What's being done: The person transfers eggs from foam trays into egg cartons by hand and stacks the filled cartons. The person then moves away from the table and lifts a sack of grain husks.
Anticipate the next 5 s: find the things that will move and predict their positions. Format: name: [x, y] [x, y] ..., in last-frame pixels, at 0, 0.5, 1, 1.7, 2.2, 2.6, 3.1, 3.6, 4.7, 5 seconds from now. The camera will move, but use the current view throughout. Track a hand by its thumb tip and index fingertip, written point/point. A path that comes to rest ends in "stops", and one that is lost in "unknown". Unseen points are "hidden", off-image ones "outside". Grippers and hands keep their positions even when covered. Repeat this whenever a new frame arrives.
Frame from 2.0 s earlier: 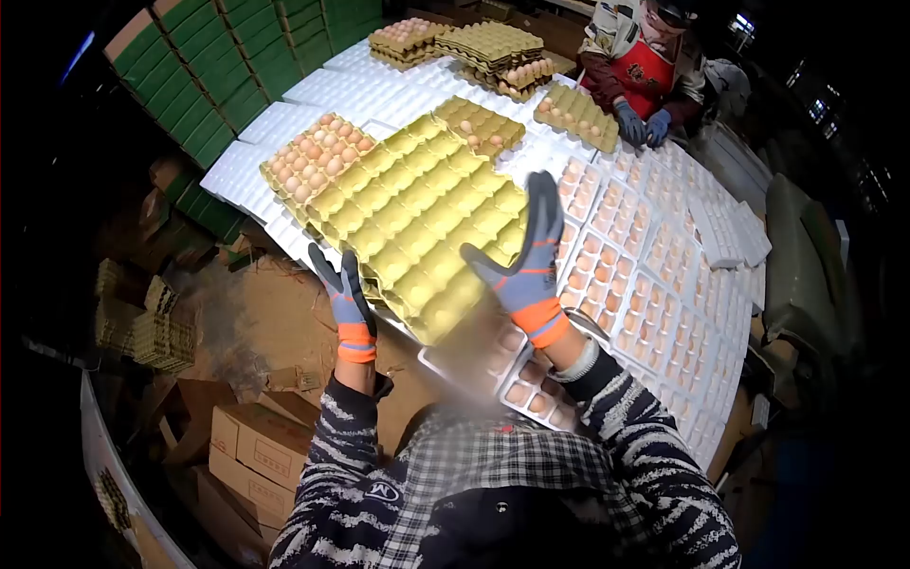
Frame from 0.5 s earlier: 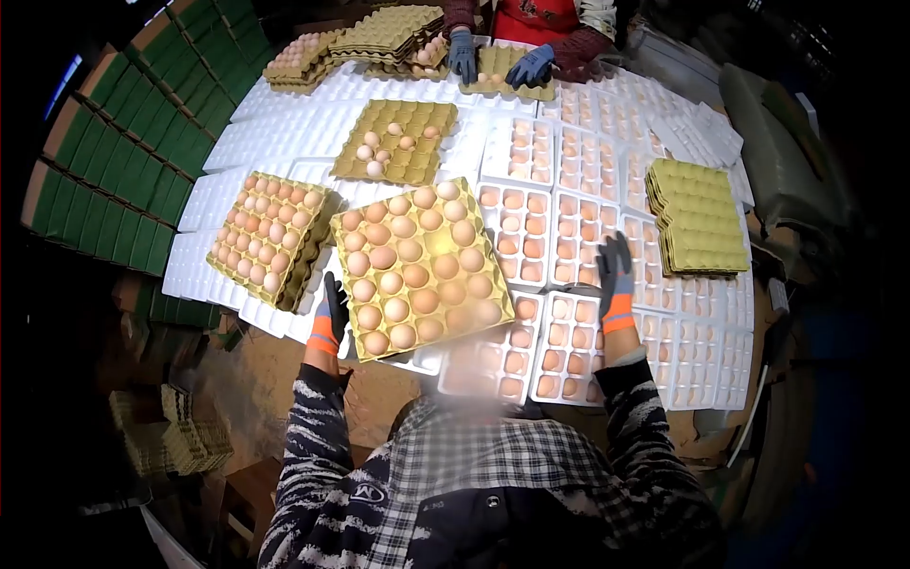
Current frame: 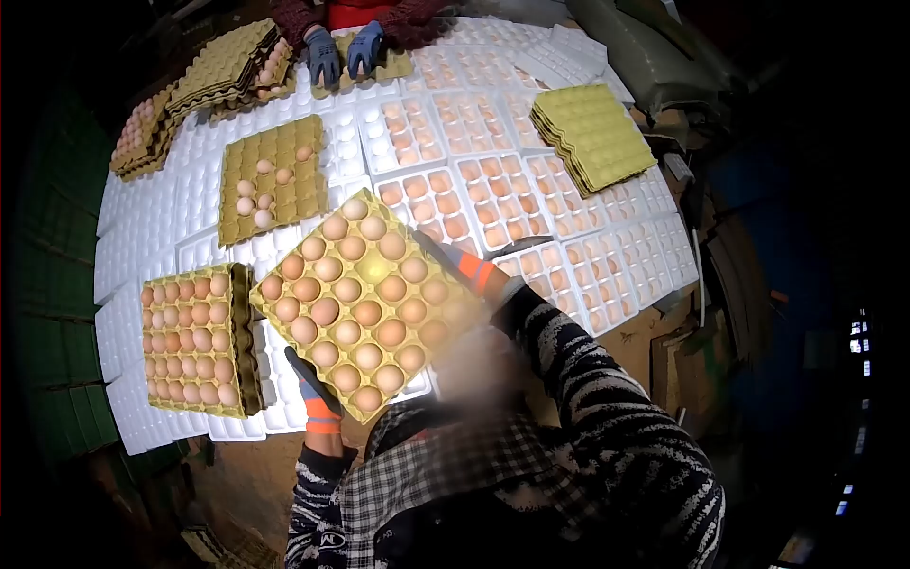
yellow pulp egg tray: [363, 302] [427, 269] [563, 248] [556, 245] stops
handful of brown eggs: hidden hidden hidden [509, 266] [526, 238] [436, 241] [374, 238] hidden hidden hidden
handful of brown eggs: hidden hidden hidden [597, 291] [592, 251] [524, 234] [403, 241] hidden hidden hidden
handful of brown eggs: hidden hidden hidden hidden hidden hidden hidden hidden [528, 173] [441, 203]
handful of brown eggs: hidden hidden hidden hidden hidden hidden hidden hidden [556, 182] [538, 190]
left hand: [291, 347]/[317, 325] [341, 294]/[353, 275] [527, 211]/[529, 215] [509, 272]/[515, 251] [523, 247]/[534, 221] [445, 258]/[440, 221] [378, 247]/[383, 225] [411, 208]/[414, 184] [529, 187]/[529, 166] [452, 216]/[441, 181]
right hand: [422, 234]/[404, 242] [530, 235]/[506, 231] [627, 252]/[616, 241] [590, 297]/[592, 269] [580, 263]/[578, 236] [522, 248]/[525, 225] [401, 248]/[392, 243] [468, 207]/[461, 182] [559, 184]/[559, 173] [529, 196]/[536, 180]

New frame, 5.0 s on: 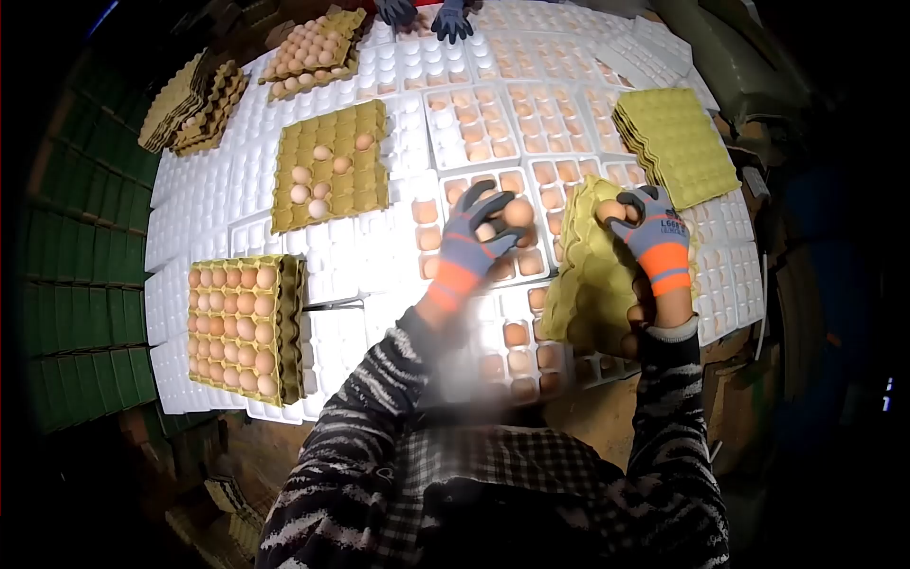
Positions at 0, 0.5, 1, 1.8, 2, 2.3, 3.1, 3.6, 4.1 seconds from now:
handful of brown eggs: [506, 219] [363, 255] hidden hidden hidden hidden hidden hidden hidden
handful of brown eggs: [616, 213] [394, 246] hidden hidden hidden hidden hidden hidden hidden
handful of brown eggs: hidden hidden hidden [625, 341] [643, 341] [648, 305] [476, 308] [430, 329] hidden
handful of brown eggs: hidden hidden hidden [657, 352] [690, 357] [665, 322] [575, 347] [481, 311] hidden
left hand: [517, 235]/[508, 194] [373, 260]/[369, 234] [360, 236]/[359, 212] [622, 371]/[647, 341] [638, 358]/[652, 334] [639, 331]/[652, 302] [484, 327]/[478, 289] [438, 348]/[436, 318] [418, 301]/[426, 282]
right hand: [605, 219]/[615, 201] [388, 265]/[388, 246] [391, 209]/[390, 186] [650, 365]/[652, 346] [684, 373]/[697, 341] [659, 337]/[665, 316] [573, 369]/[577, 334] [481, 331]/[467, 310] [485, 329]/[480, 302]

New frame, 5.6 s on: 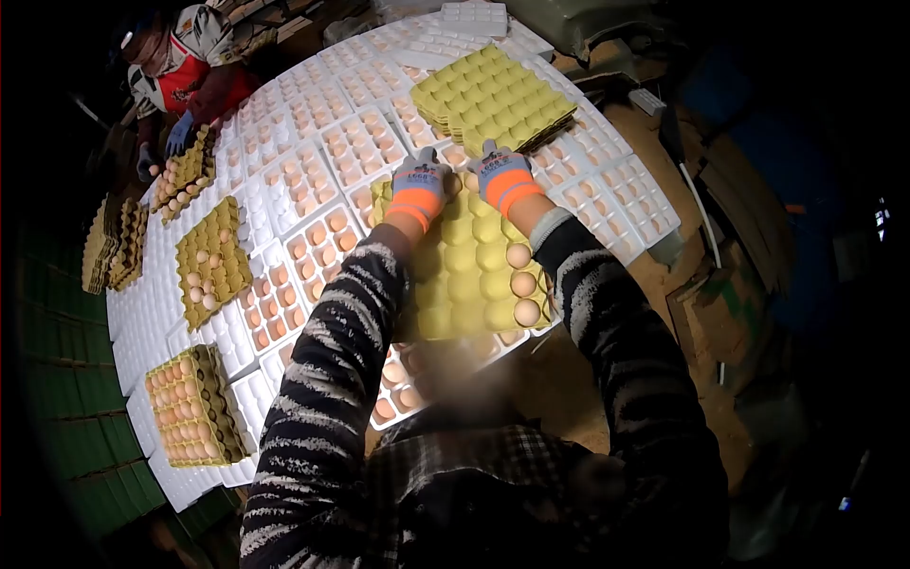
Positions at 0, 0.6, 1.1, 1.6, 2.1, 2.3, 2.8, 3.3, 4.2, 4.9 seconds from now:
handful of brown eggs: [444, 181] [290, 431] hidden hidden hidden hidden hidden hidden hidden hidden
handful of brown eggs: [476, 178] [343, 409] hidden hidden hidden hidden hidden hidden hidden hidden
handful of brown eggs: hidden hidden hidden hidden [522, 249] [505, 196] [421, 248] [266, 397] hidden hidden
handful of brown eggs: hidden hidden hidden [518, 319] [562, 287] [528, 285] [505, 175] [274, 362] hidden hidden
left hand: [448, 190]/[446, 172] [298, 448]/[289, 422] [284, 411]/[279, 386] [339, 358]/[338, 328] [507, 253]/[533, 244] [497, 196]/[499, 186] [430, 262]/[424, 229] [277, 406]/[258, 387] [257, 438]/[233, 420] [327, 416]/[311, 384]
right hand: [486, 183]/[478, 162] [352, 420]/[337, 405] [297, 413]/[291, 397] [515, 325]/[505, 300] [542, 296]/[539, 267] [523, 298]/[518, 273] [506, 179]/[503, 169] [279, 374]/[271, 349] [238, 403]/[227, 392] [476, 320]/[437, 286]

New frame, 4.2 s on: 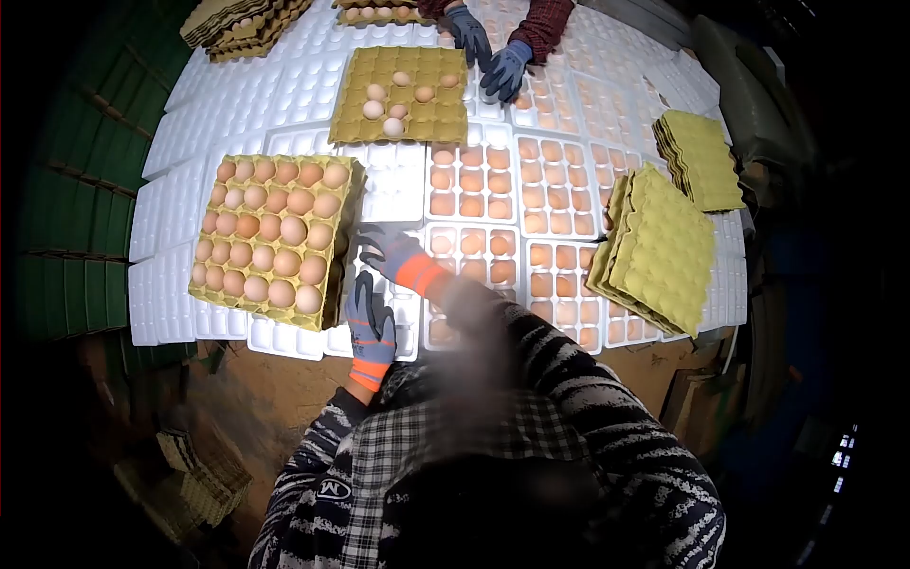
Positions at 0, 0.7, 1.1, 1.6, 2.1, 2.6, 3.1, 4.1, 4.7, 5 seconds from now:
yellow pulp egg tray: [658, 248] [671, 249] [746, 158] [703, 160] stops
handful of brown eggs: hidden hidden hidden hidden [623, 268] [635, 235] [634, 221] [363, 324] hidden hidden
handful of brown eggs: hidden hidden hidden hidden [639, 279] [648, 258] [653, 235] [398, 285] hidden hidden
left hand: [386, 312]/[367, 276] [519, 325]/[531, 287] [549, 331]/[557, 295] [578, 321]/[588, 286] [614, 283]/[631, 260] [626, 253]/[639, 234] [634, 238]/[642, 215] [376, 339]/[374, 307] [388, 283]/[395, 254] [460, 269]/[464, 234]
right hand: [366, 258]/[357, 237] [692, 310]/[692, 274] [775, 218]/[774, 189] [736, 209]/[728, 189] [637, 291]/[637, 273] [643, 267]/[649, 248] [656, 243]/[658, 233] [394, 299]/[385, 280] [433, 311]/[426, 282] [670, 273]/[672, 251]

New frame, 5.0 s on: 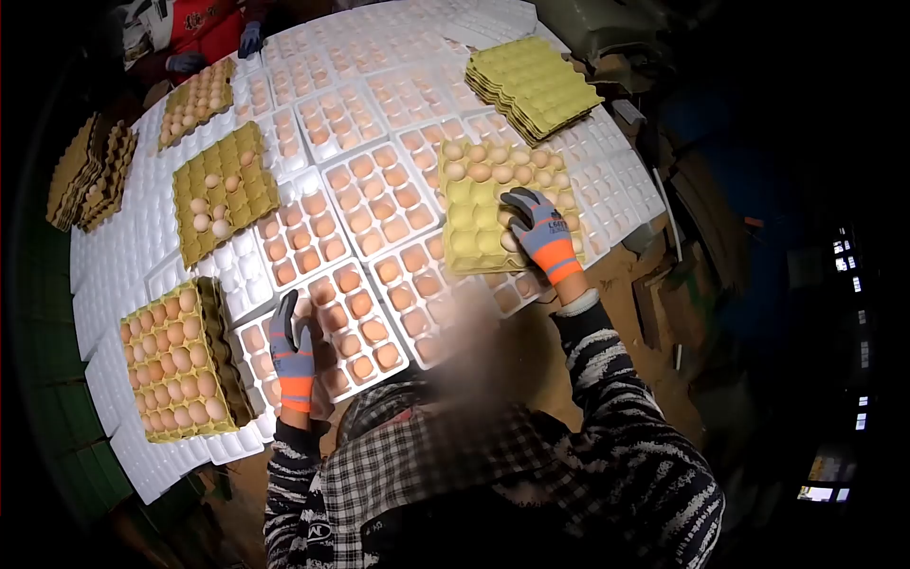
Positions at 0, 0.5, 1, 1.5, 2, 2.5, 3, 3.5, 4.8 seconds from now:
olive pulp tray with seven eggs: [225, 191] [225, 191] [225, 191] [225, 191] [225, 191] [225, 191] [222, 193] [227, 184] [404, 104]
handful of brown eggs: hidden [462, 166] [481, 162] [438, 142] [246, 292] hidden hidden hidden hidden
handful of brown eggs: [512, 223] [561, 201] [566, 179] [512, 182] [252, 255] [206, 234] hidden hidden hidden
left hand: [304, 328]/[292, 297] [467, 177]/[468, 161] [484, 172]/[476, 149] [450, 154]/[440, 129] [258, 303]/[244, 282] [243, 277]/[219, 258] [255, 294]/[231, 275] [247, 260]/[231, 236] [474, 210]/[483, 175]
right hand: [514, 219]/[504, 197] [558, 210]/[556, 190] [575, 173]/[556, 169] [508, 194]/[509, 178] [254, 266]/[245, 248] [210, 244]/[203, 231] [233, 198]/[239, 164] [242, 181]/[246, 159] [533, 192]/[525, 178]

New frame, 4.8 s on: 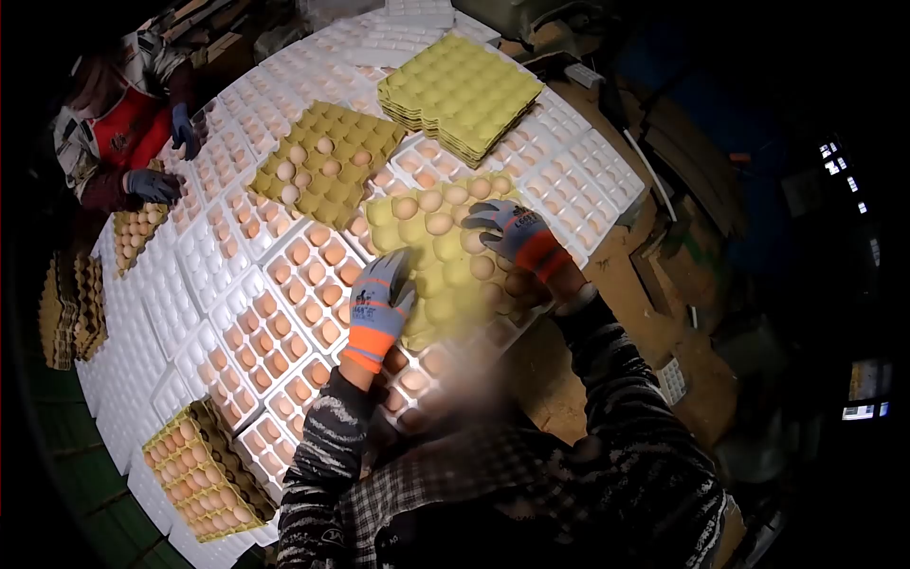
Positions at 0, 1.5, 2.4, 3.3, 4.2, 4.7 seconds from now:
handful of brown eggs: hidden [266, 278] [191, 297] hidden hidden hidden
handful of brown eggs: [481, 232] [343, 231] [216, 269] hidden hidden hidden
handful of brown eggs: hidden hidden hidden [481, 277] [485, 218] [250, 280]
handful of brown eggs: hidden hidden hidden [526, 273] [528, 223] [535, 226]
left hand: [408, 290]/[406, 251] [269, 283]/[263, 270] [201, 292]/[186, 277] [499, 311]/[499, 281] [504, 249]/[502, 226] [258, 287]/[241, 271]
right hand: [472, 247]/[459, 232] [341, 231]/[335, 230] [207, 277]/[207, 266] [518, 294]/[509, 279] [533, 235]/[531, 220] [537, 226]/[531, 211]

